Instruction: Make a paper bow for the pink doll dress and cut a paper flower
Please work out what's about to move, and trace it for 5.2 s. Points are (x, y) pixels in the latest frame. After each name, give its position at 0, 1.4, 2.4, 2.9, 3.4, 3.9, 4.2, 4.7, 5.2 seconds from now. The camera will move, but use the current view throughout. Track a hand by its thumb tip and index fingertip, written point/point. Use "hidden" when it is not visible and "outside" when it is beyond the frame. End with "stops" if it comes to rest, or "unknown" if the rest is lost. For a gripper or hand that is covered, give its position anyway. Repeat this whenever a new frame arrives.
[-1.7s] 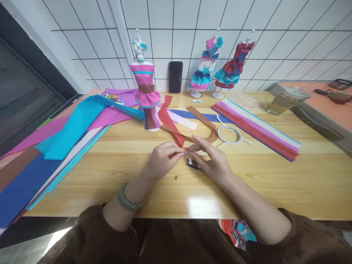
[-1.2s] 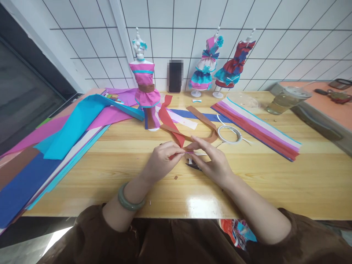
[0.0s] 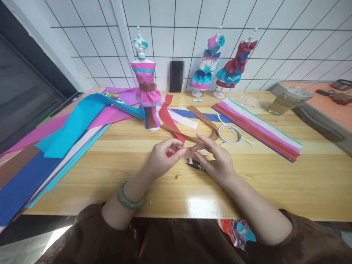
small pink and blue paper bow: (187, 150) (186, 155) (187, 152) (186, 153) (185, 153) (186, 153) (186, 153) (182, 144) (181, 141)
left hand: (185, 151)/(185, 147) (189, 161)/(188, 145) (185, 154)/(188, 153) (184, 154)/(187, 154) (186, 158)/(187, 152) (183, 155)/(186, 155) (183, 154)/(186, 156) (181, 148)/(183, 146) (180, 145)/(180, 142)
right hand: (196, 153)/(197, 133) (194, 154)/(195, 133) (194, 155)/(195, 132) (194, 155)/(194, 133) (194, 154)/(193, 133) (194, 154)/(194, 132) (193, 154)/(194, 131) (192, 160)/(183, 143) (190, 162)/(181, 144)

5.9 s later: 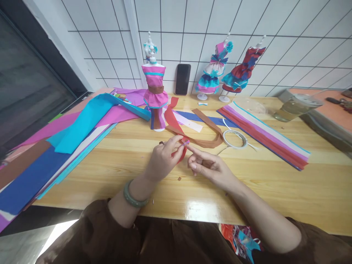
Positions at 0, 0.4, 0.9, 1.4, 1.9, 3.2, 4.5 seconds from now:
small pink and blue paper bow: (186, 142) (186, 143) (186, 143) (186, 142) (186, 141) (192, 147) (190, 153)
left hand: (182, 149)/(184, 139) (183, 149)/(185, 144) (182, 149)/(185, 144) (184, 147)/(184, 143) (184, 145)/(184, 142) (189, 150)/(189, 148) (187, 153)/(191, 157)
right hand: (193, 166)/(185, 145) (193, 166)/(185, 145) (192, 166)/(184, 147) (193, 164)/(185, 146) (194, 161)/(186, 146) (194, 152)/(191, 154) (195, 155)/(191, 154)

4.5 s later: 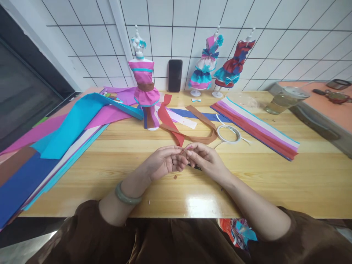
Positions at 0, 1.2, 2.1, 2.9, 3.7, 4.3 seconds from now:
left hand: (181, 151)/(186, 155) (185, 152)/(184, 148) (183, 150)/(185, 147) (181, 147)/(182, 146) (184, 150)/(182, 140) (184, 153)/(185, 145)
right hand: (189, 153)/(185, 152) (188, 151)/(187, 153) (188, 150)/(188, 155) (190, 148)/(186, 145) (192, 147)/(190, 148) (191, 148)/(188, 146)

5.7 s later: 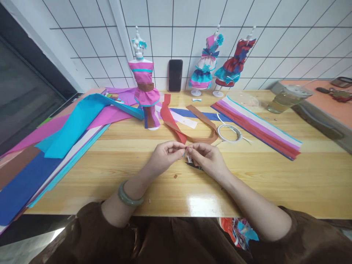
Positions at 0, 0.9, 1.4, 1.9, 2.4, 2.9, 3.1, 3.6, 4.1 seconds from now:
left hand: (187, 152)/(187, 148) (185, 150)/(182, 150) (187, 153)/(184, 152) (185, 152)/(182, 151) (181, 148)/(179, 146) (186, 153)/(184, 153) (184, 152)/(182, 151) (185, 150)/(186, 147) (186, 151)/(185, 151)

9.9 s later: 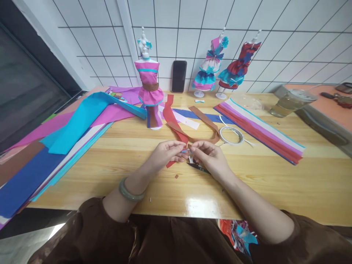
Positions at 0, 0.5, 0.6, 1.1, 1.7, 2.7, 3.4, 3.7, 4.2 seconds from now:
left hand: (185, 147)/(187, 147) (185, 148)/(183, 148) (184, 148)/(182, 147) (188, 152)/(185, 153) (187, 153)/(185, 155) (187, 151)/(185, 152) (189, 154)/(186, 156) (190, 156)/(188, 158) (188, 152)/(185, 152)
right hand: (191, 148)/(192, 149) (192, 147)/(194, 147) (191, 148)/(192, 147) (190, 152)/(187, 155) (190, 152)/(187, 156) (191, 150)/(189, 153) (194, 144)/(192, 149) (195, 144)/(193, 148) (191, 149)/(190, 152)

